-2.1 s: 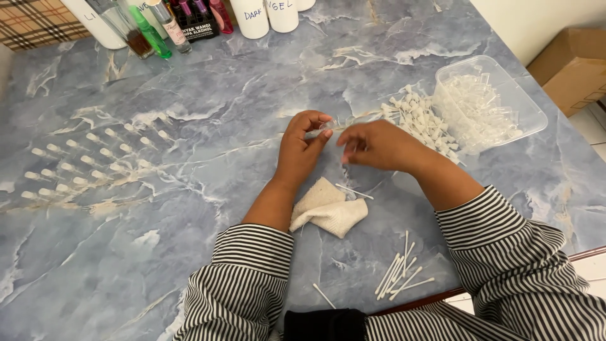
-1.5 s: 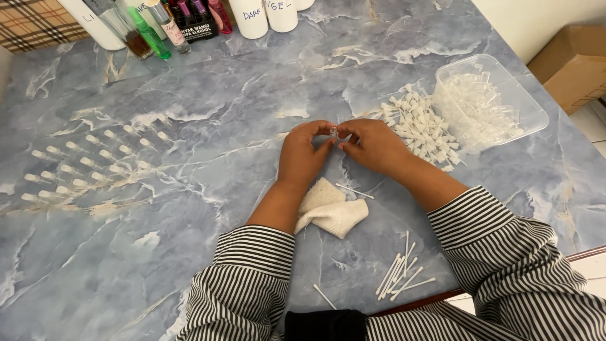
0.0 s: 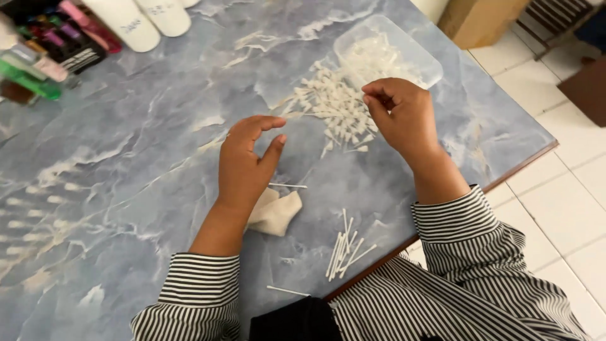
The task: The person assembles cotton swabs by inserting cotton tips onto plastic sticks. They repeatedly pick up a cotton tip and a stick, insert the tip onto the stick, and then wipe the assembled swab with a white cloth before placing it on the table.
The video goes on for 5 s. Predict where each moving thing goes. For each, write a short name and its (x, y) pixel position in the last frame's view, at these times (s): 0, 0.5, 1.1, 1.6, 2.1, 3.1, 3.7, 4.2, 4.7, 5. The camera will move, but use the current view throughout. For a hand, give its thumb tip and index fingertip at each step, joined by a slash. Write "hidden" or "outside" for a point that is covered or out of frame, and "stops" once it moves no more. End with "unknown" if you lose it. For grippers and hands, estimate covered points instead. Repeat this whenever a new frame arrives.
white cap with thin stick: hidden hidden hidden (350, 123) (291, 111) (251, 137) (253, 137) (255, 139) (248, 142) (247, 142)
left hand: (283, 135)/(283, 123) (348, 134)/(353, 123) (354, 139)/(358, 128) (346, 124)/(351, 110) (288, 103)/(277, 88) (241, 137)/(237, 132) (243, 139)/(239, 132) (255, 143)/(251, 136) (253, 142)/(247, 137) (252, 143)/(247, 132)
right hand: (368, 98)/(366, 93) (370, 126)/(369, 118) (364, 132)/(367, 128) (362, 120)/(359, 121) (296, 118)/(299, 115) (259, 138)/(258, 130) (261, 138)/(260, 129) (258, 141)/(260, 128) (252, 145)/(252, 137) (254, 143)/(254, 139)

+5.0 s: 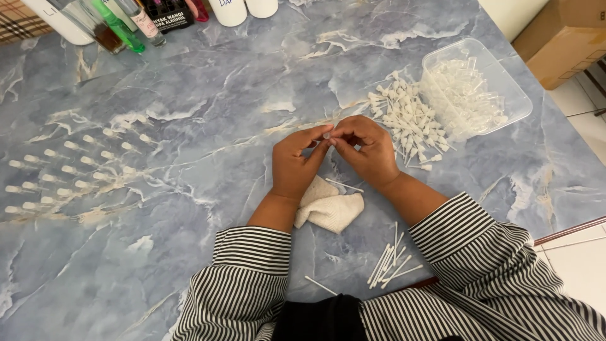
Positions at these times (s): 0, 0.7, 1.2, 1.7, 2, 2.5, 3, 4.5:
white cap with thin stick: (327, 135) (316, 137) (314, 149) (309, 152) (310, 153) (304, 140) (302, 138) (314, 155)
white cotton swab: (345, 185) (338, 184) (334, 173) (325, 152) (326, 153) (336, 156) (326, 161) hidden
white cloth: (329, 207) (329, 207) (329, 207) (329, 207) (329, 207) (329, 207) (320, 222) (326, 169)
left hand: (332, 138)/(330, 126) (321, 138)/(322, 129) (316, 153)/(319, 140) (314, 152)/(317, 143) (314, 154)/(320, 145) (304, 144)/(304, 126) (305, 143)/(304, 130) (319, 161)/(314, 150)
right hand: (332, 138)/(334, 134) (342, 186)/(342, 181) (343, 172)/(348, 172) (334, 152)/(334, 151) (335, 152)/(336, 152) (345, 157)/(343, 155) (320, 232)/(304, 203) (326, 163)/(324, 162)

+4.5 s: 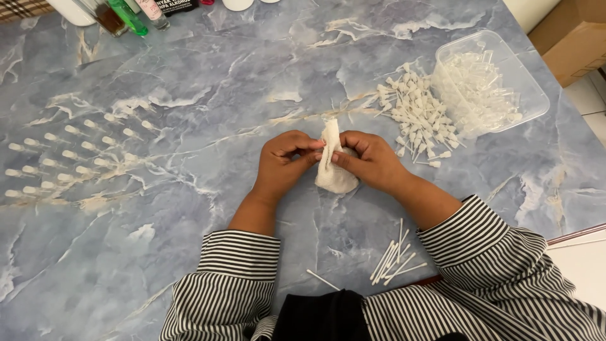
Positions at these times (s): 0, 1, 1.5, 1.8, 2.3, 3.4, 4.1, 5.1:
small clear vial: (334, 104) (334, 104) (334, 104) (334, 104) (334, 104) (334, 104) (334, 104) (312, 132)
white cap with thin stick: (321, 148) (319, 146) (319, 146) (320, 139) (326, 154) (327, 141) (330, 113) (324, 120)
white cloth: (333, 163) (336, 142) (332, 159) (347, 142) (333, 160) (333, 196) stops
left hand: (326, 154)/(321, 143) (318, 144)/(313, 115) (326, 157)/(323, 122) (319, 144)/(322, 125) (334, 159)/(327, 148) (329, 147)/(321, 126) (327, 132)/(321, 108) (324, 132)/(325, 119)
right hand: (332, 156)/(331, 155) (338, 142)/(338, 132) (330, 150)/(334, 156) (356, 119)/(345, 125) (333, 138)/(326, 144) (325, 160)/(328, 135) (333, 111)/(334, 103) (327, 120)/(326, 120)

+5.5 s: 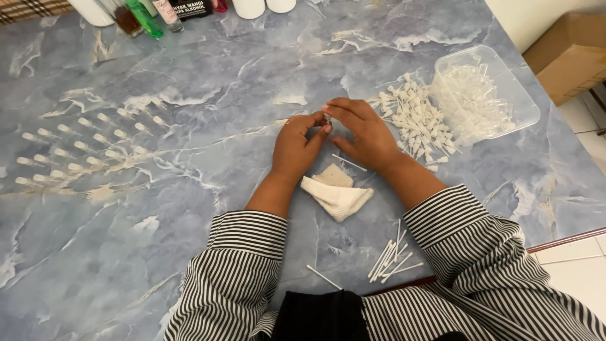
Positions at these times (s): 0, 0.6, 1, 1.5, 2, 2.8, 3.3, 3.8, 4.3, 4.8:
small clear vial: (328, 122) (343, 117) (335, 123) (328, 118) (334, 122) (333, 118) (330, 122) (336, 122) (327, 126) (226, 130)
white cap with thin stick: (327, 114) (348, 100) (338, 109) (338, 115) (337, 115) (332, 110) (329, 115) (339, 116) (335, 118) (241, 113)
left hand: (332, 127)/(330, 116) (327, 125)/(336, 120) (331, 128)/(337, 126) (328, 128)/(318, 117) (329, 128)/(331, 117) (333, 128)/(329, 112) (332, 128)/(327, 113) (333, 127)/(330, 115) (328, 128)/(327, 116) (241, 128)/(231, 114)
right hand: (330, 136)/(325, 110) (336, 122)/(349, 96) (330, 129)/(336, 103) (341, 119)/(339, 109) (336, 126)/(337, 108) (336, 123)/(340, 94) (335, 125)/(338, 101) (336, 125)/(338, 100) (330, 128)/(332, 111) (240, 124)/(237, 102)

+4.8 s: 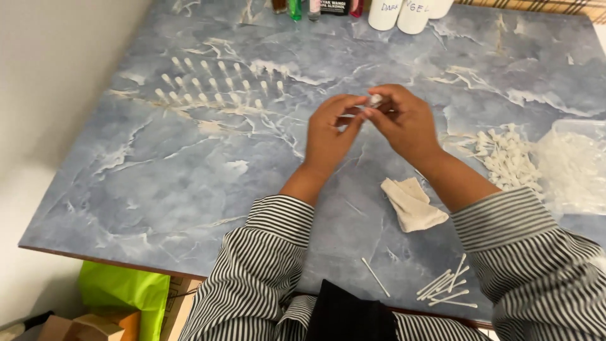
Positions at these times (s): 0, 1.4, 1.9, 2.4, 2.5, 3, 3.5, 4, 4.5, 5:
small clear vial: (368, 106) (274, 114) stops
white cap with thin stick: (376, 99) (274, 105) stops
left hand: (368, 112)/(366, 97) (277, 131)/(269, 113) (282, 146)/(281, 141) (357, 157)/(358, 141) (380, 167)/(386, 146) (417, 178)/(417, 154) (419, 179)/(418, 153) (419, 179)/(417, 154) (420, 179)/(419, 154) (453, 155)/(458, 132)
right hand: (366, 109)/(372, 89) (280, 121)/(276, 100) (295, 123)/(299, 106) (404, 159)/(403, 140) (412, 167)/(413, 150) (411, 176)/(410, 167) (413, 176)/(412, 168) (411, 176)/(411, 168) (412, 175)/(410, 167) (497, 149)/(498, 137)

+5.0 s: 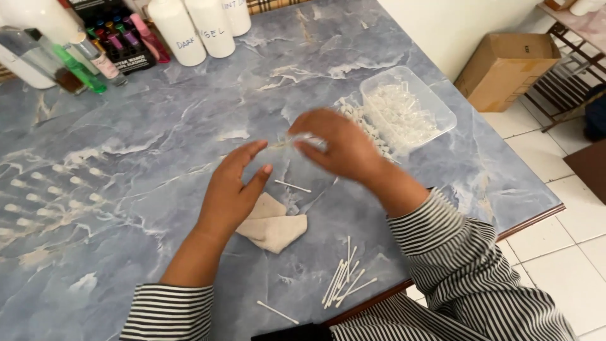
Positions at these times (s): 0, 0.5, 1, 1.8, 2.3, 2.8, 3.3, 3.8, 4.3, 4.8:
small clear vial: hidden hidden hidden (410, 80) (359, 107) (305, 143) (277, 141) (277, 138) stops
left hand: (268, 166)/(265, 141) (396, 106)/(400, 93) (389, 110)/(404, 105) (406, 79)/(407, 89) (356, 116)/(359, 97) (304, 149)/(302, 130) (278, 149)/(273, 132) (282, 147)/(277, 133) (280, 148)/(272, 134) (279, 146)/(269, 133)
right hand: (297, 143)/(291, 133) (433, 92)/(431, 84) (417, 112)/(411, 97) (417, 80)/(411, 74) (362, 104)/(357, 95) (308, 151)/(299, 131) (281, 150)/(273, 127) (288, 156)/(278, 131) stops

